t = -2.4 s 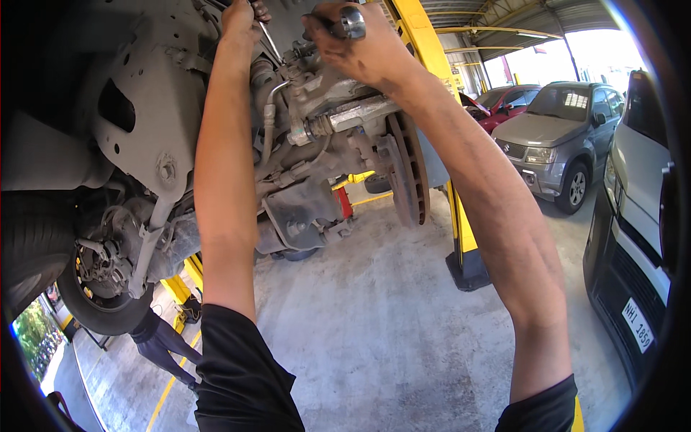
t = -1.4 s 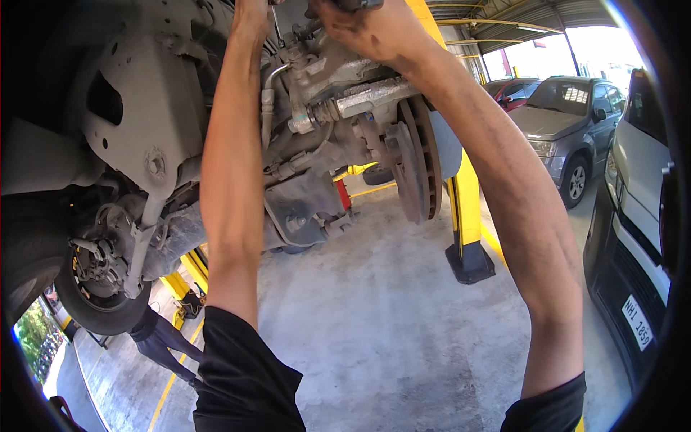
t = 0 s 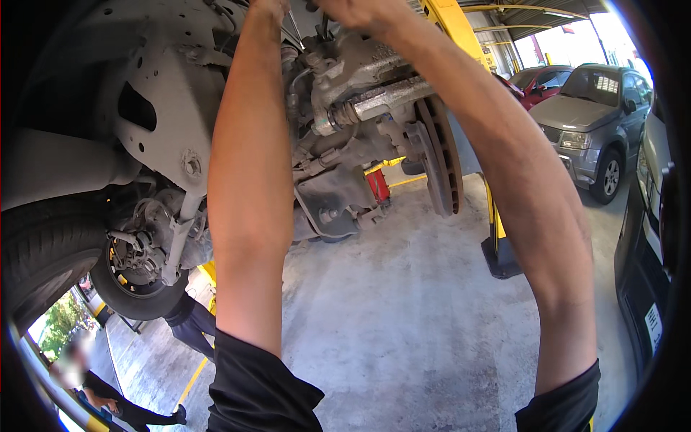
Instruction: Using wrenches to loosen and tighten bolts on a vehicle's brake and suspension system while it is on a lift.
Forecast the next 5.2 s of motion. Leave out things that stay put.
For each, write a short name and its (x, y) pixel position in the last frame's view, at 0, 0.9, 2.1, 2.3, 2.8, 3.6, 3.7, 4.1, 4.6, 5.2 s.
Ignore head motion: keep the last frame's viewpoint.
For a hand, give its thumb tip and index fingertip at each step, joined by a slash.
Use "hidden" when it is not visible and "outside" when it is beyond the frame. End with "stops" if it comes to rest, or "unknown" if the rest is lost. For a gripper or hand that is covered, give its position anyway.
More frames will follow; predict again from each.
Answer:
bunch of steel wrenches: hidden hidden outside (305, 1) hidden hidden hidden hidden hidden hidden
right hand: outside outside (328, 17)/(334, 13) (317, 13)/(327, 10) (320, 8)/outside (316, 8)/outside (314, 10)/outside (315, 1)/outside (301, 2)/outside (316, 12)/outside

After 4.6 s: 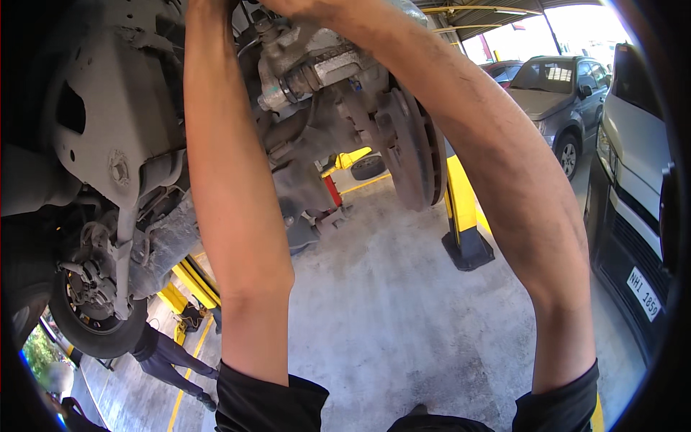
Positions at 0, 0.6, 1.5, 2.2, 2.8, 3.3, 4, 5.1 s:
small silver wrench: hidden hidden hidden (233, 17) (419, 340) (513, 342) (488, 236) (498, 174)
bunch of steel wrenches: hidden hidden hidden hidden (610, 317) (497, 388) (507, 254) (511, 178)
left hand: outside outside outside outside (425, 344)/(422, 343) (534, 342)/(517, 340) (491, 227)/(490, 234) (495, 170)/(496, 171)
right hand: outside outside outside outside (612, 306)/(610, 297) (499, 369)/(499, 360) (505, 252)/(503, 257) (506, 180)/(505, 185)

